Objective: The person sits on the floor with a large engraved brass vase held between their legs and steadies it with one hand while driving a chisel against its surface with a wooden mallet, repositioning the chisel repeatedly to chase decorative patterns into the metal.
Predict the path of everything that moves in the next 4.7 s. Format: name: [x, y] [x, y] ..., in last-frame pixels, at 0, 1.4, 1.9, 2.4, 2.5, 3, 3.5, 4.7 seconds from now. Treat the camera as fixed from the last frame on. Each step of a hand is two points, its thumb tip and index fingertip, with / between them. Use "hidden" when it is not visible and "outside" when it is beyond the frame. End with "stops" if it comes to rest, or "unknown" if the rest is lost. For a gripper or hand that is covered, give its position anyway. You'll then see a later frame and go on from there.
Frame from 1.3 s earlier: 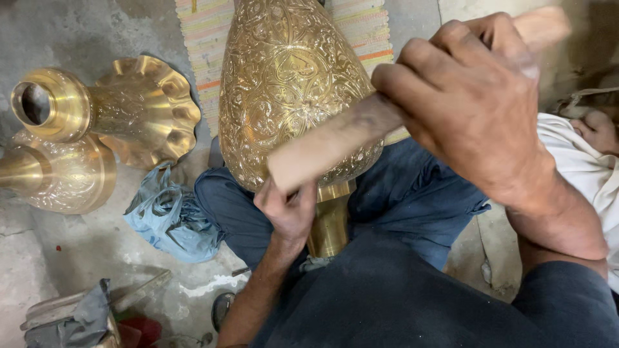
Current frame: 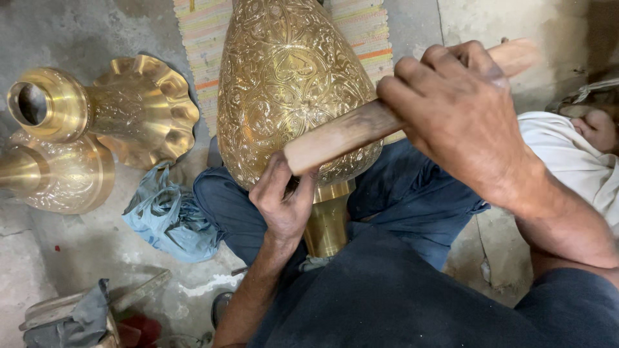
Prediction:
wooden mallet stick: [406, 108] [405, 116] [407, 118] [409, 119] [408, 117] [408, 119] [412, 122] [439, 118]
small metal chisel: [292, 184] [294, 180] [295, 178] [294, 178] [295, 179] [296, 178] [296, 181] [318, 161]
left hand: [313, 161]/[300, 156] [318, 162]/[308, 146] [320, 163]/[309, 148] [316, 166]/[309, 153] [315, 167]/[306, 153] [319, 167]/[311, 153] [311, 167]/[309, 152] [320, 170]/[315, 146]
right hand: [398, 105]/[393, 90] [404, 126]/[395, 102] [404, 126]/[401, 102] [406, 122]/[400, 104] [406, 120]/[402, 101] [408, 118]/[403, 103] [401, 120]/[397, 109] [394, 123]/[413, 109]

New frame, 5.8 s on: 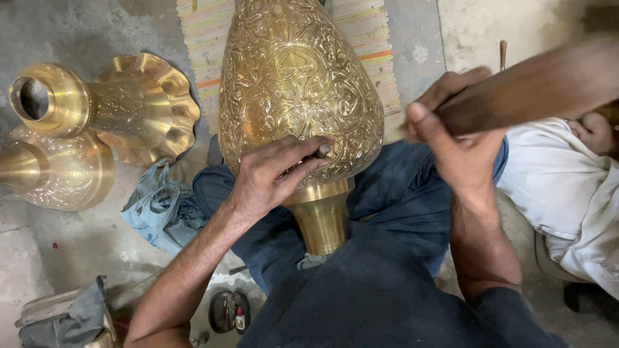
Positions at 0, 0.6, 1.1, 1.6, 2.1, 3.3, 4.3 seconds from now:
wooden mallet stick: [493, 102] [451, 120] [417, 131] [407, 131] [404, 133] [451, 139] [413, 139]
small metal chisel: [320, 151] [321, 149] [325, 149] [321, 151] [322, 151] [334, 145] [336, 146]
left hand: [320, 166]/[321, 142] [321, 165]/[323, 141] [322, 164]/[322, 139] [320, 161]/[323, 138] [323, 162]/[325, 136] [324, 161]/[331, 135] [329, 162]/[338, 135]
right hand: [418, 112]/[430, 100] [404, 104]/[428, 96] [403, 110]/[417, 102] [407, 126]/[404, 112] [410, 147]/[406, 128] [416, 116]/[435, 115] [418, 142]/[411, 128]

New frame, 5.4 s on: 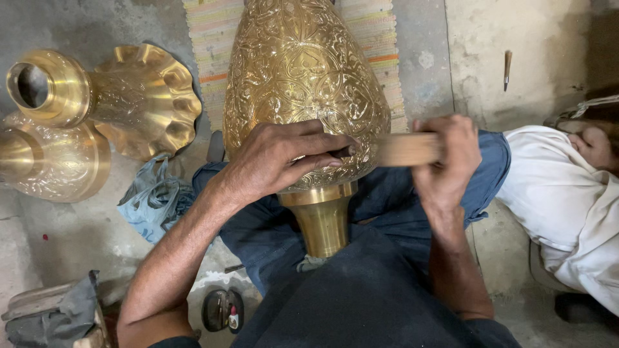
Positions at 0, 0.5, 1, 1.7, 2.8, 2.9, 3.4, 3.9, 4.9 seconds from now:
wooden mallet stick: [426, 148] [430, 151] [424, 149] [415, 151] [435, 153] [458, 139] [438, 127] [405, 120] [411, 124]
small metal chisel: [344, 151] [347, 152] [348, 152] [345, 154] [350, 154] [348, 153] [298, 117] [325, 133] [318, 135]
left hand: [334, 167]/[344, 143] [336, 169]/[347, 145] [338, 170]/[349, 146] [337, 168]/[351, 145] [336, 170]/[351, 148] [334, 167]/[349, 146] [308, 132]/[312, 106] [322, 149]/[327, 125] [323, 148]/[324, 122]
right hand: [417, 127]/[430, 126] [419, 127]/[432, 129] [424, 143]/[421, 128] [413, 149]/[407, 139] [418, 127]/[434, 125] [415, 126]/[425, 130] [413, 123]/[434, 124] [398, 126]/[408, 104] [406, 134]/[406, 110]

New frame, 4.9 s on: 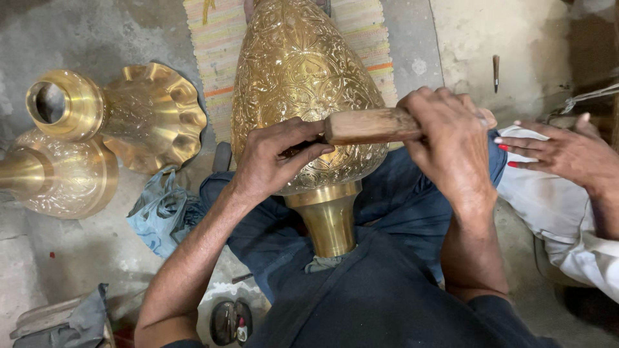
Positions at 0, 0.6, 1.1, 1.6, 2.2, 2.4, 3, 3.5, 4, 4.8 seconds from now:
wooden mallet stick: [408, 124] [419, 110] [414, 111] [416, 108] [403, 123] [403, 128] [400, 125] [422, 104] [418, 106] [411, 107]
small metal chisel: [320, 138] [327, 134] [330, 132] [331, 132] [330, 135] [325, 138] [333, 134] [325, 134] stops
right hand: [404, 135]/[402, 111] [396, 122]/[418, 111] [403, 129]/[422, 108] [397, 129]/[412, 109] [411, 128]/[414, 110] [405, 139]/[408, 120] [402, 141]/[405, 116] [425, 120]/[426, 85] [414, 106]/[419, 83] [404, 122]/[416, 97]

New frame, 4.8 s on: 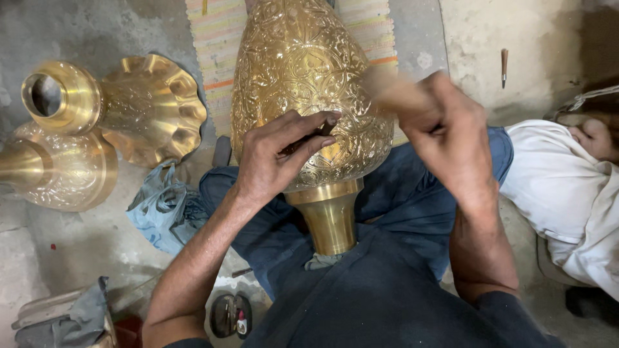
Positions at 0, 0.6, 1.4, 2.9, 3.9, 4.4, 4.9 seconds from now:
wooden mallet stick: [416, 103] [423, 94] [440, 74] [403, 113] [390, 44] [393, 50] [378, 62]
small metal chisel: [327, 126] [326, 126] [326, 121] [292, 117] [296, 135] [298, 138] [301, 131]
left hand: [327, 143]/[325, 115] [327, 140]/[324, 114] [328, 139]/[323, 112] [308, 127]/[297, 101] [317, 132]/[298, 116] [317, 134]/[301, 126] [315, 134]/[298, 126]
right hand: [408, 119]/[421, 93] [426, 105]/[426, 74] [403, 101]/[419, 96] [401, 122]/[408, 103] [373, 54]/[355, 29] [373, 67]/[356, 36] [370, 80]/[356, 47]

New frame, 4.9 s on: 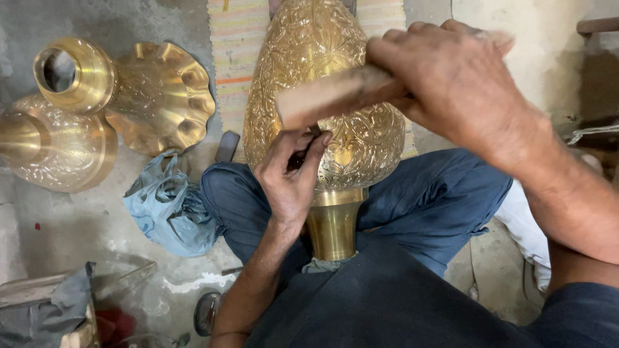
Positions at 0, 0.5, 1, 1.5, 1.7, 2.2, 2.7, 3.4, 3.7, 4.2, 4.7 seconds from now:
wooden mallet stick: [399, 77] [414, 76] [399, 78] [419, 77] [392, 77] [413, 83] [424, 78] [393, 63] [381, 68] [402, 95] [410, 115]
small metal chisel: [312, 135] [310, 137] [314, 134] [311, 136] [315, 131] [311, 139] [314, 135] [311, 127] [314, 131] [307, 115] [334, 122]
left hand: [326, 139]/[311, 130] [325, 136]/[312, 118] [326, 140]/[313, 127] [324, 139]/[312, 126] [326, 140]/[311, 120] [326, 141]/[312, 125] [324, 141]/[312, 128] [321, 139]/[308, 128] [325, 141]/[309, 126] [324, 128]/[309, 101] [337, 139]/[333, 113]
right hand: [388, 93]/[379, 60] [389, 78]/[389, 57] [396, 91]/[389, 60] [399, 83]/[394, 62] [389, 89]/[394, 60] [399, 89]/[390, 65] [400, 78]/[399, 57] [376, 77]/[376, 43] [385, 92]/[389, 61] [404, 108]/[416, 86] [410, 132]/[419, 92]

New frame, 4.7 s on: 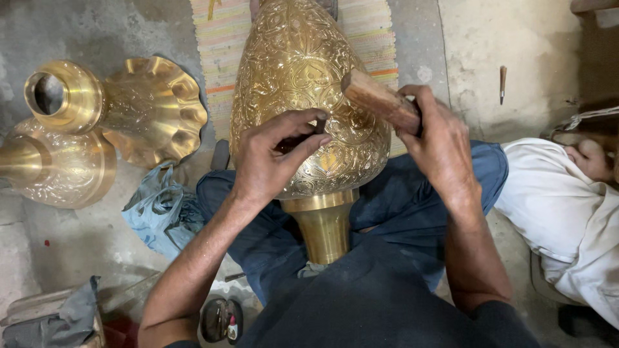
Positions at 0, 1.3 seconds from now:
wooden mallet stick: [399, 111] [413, 63]
right hand: [400, 129]/[405, 88] [395, 81]/[409, 71]

